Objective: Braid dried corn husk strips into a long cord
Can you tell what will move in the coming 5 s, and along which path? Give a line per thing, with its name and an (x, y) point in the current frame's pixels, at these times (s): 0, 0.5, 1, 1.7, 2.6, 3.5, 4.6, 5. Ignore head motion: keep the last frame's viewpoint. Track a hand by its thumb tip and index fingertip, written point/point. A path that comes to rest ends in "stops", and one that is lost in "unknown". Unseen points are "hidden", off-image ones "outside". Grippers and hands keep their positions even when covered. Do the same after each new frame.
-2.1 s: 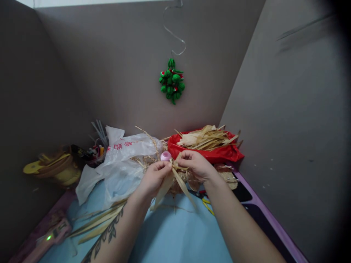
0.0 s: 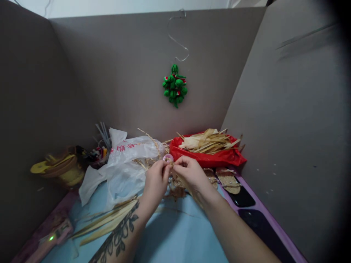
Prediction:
left hand: (170, 167)/(171, 170) (172, 163)/(171, 167) (171, 162)/(168, 167) (172, 163)/(170, 170) (171, 163)/(170, 169) (170, 163)/(171, 168) (176, 171)/(182, 168) (171, 168)/(177, 163)
right hand: (173, 167)/(175, 168) (170, 167)/(174, 166) (171, 167)/(174, 171) (175, 168)/(172, 164) (171, 169)/(170, 159) (171, 168)/(170, 163) (176, 161)/(178, 168) (176, 160)/(178, 166)

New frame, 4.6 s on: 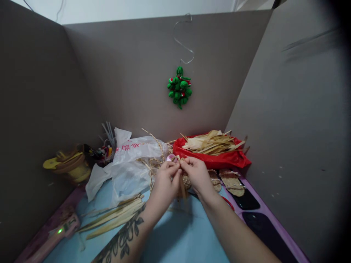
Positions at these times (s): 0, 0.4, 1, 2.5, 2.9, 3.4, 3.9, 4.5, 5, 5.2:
braided corn husk cord with loose ends: (179, 165) (179, 164) (176, 165) (167, 166) (177, 168) (177, 167) (176, 167) (180, 164) (178, 168) (177, 168)
left hand: (180, 170)/(186, 168) (175, 168)/(181, 162) (174, 165)/(174, 172) (168, 159)/(168, 165) (176, 164)/(176, 172) (175, 165)/(176, 171) (176, 167)/(177, 171) (176, 172)/(183, 165) (177, 169)/(178, 174) (177, 166)/(177, 173)
right hand: (180, 161)/(181, 168) (180, 160)/(182, 165) (176, 163)/(176, 167) (172, 172)/(168, 165) (181, 163)/(179, 164) (177, 166)/(178, 169) (181, 165)/(180, 167) (180, 162)/(183, 164) (178, 167)/(180, 170) (179, 166)/(181, 169)

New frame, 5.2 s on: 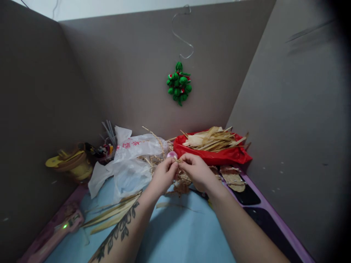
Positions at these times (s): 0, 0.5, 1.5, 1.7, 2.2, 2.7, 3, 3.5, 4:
braided corn husk cord with loose ends: (178, 164) (169, 162) (177, 165) (178, 167) (181, 163) (179, 162) (178, 165) (178, 165) (166, 163)
left hand: (177, 163)/(178, 169) (170, 158)/(170, 164) (175, 164)/(177, 166) (175, 166)/(177, 167) (183, 173)/(188, 169) (179, 166)/(182, 161) (178, 167)/(181, 170) (178, 165)/(177, 170) (168, 157)/(167, 162)
right hand: (179, 163)/(181, 166) (171, 166)/(167, 163) (180, 163)/(180, 166) (182, 164)/(182, 168) (181, 159)/(182, 164) (179, 160)/(181, 163) (179, 162)/(178, 166) (179, 163)/(180, 165) (169, 170)/(164, 164)

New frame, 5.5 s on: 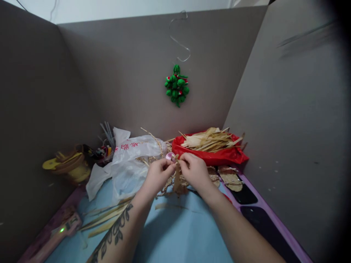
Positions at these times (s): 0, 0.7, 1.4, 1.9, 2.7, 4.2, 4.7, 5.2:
braided corn husk cord with loose ends: (177, 164) (176, 161) (175, 164) (174, 164) (170, 162) (174, 164) stops
left hand: (175, 165)/(176, 169) (176, 172)/(180, 165) (175, 166)/(177, 169) (173, 162)/(173, 170) (170, 159)/(168, 167) (173, 165)/(170, 173) stops
right hand: (181, 162)/(180, 166) (178, 160)/(178, 165) (176, 161)/(176, 165) (177, 161)/(175, 164) (189, 148)/(187, 154) (210, 123)/(214, 122) (197, 136)/(194, 135) (195, 118)/(197, 118)

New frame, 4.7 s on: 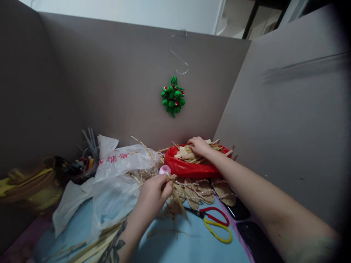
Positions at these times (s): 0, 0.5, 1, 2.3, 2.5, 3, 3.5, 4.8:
braided corn husk cord with loose ends: (172, 181) (171, 180) (172, 180) (171, 178) (170, 179) (160, 176) (160, 176) (173, 181)
short dried corn husk strip: hidden (194, 138) (197, 133) (173, 181) (173, 183) (190, 169) hidden hidden
left hand: (171, 183)/(169, 192) (170, 182)/(168, 191) (170, 183)/(168, 192) (170, 178)/(168, 187) (170, 178)/(167, 187) (160, 172)/(157, 181) (160, 173)/(157, 181) (174, 181)/(169, 190)
right hand: (192, 147)/(188, 147) (191, 129)/(192, 130) (196, 130)/(198, 125) (172, 176)/(173, 170) (173, 178)/(176, 171) (195, 160)/(200, 156) (205, 158)/(206, 150) (189, 161)/(185, 166)

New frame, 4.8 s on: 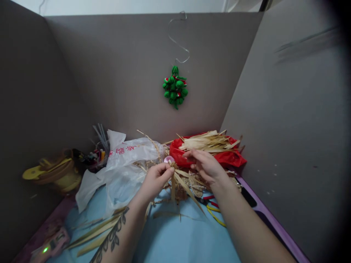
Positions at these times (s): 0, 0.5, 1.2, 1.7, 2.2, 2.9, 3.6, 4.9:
left hand: (175, 169)/(171, 178) (176, 170)/(172, 178) (177, 170)/(174, 178) (172, 168)/(171, 176) (174, 169)/(171, 178) (172, 166)/(169, 176) (172, 168)/(171, 176) (173, 165)/(172, 170)
right hand: (189, 151)/(186, 156) (176, 164)/(179, 166) (178, 160)/(180, 161) (181, 167)/(176, 167) (176, 168)/(177, 165) (175, 167)/(175, 166) (176, 169)/(177, 170) (173, 163)/(174, 165)

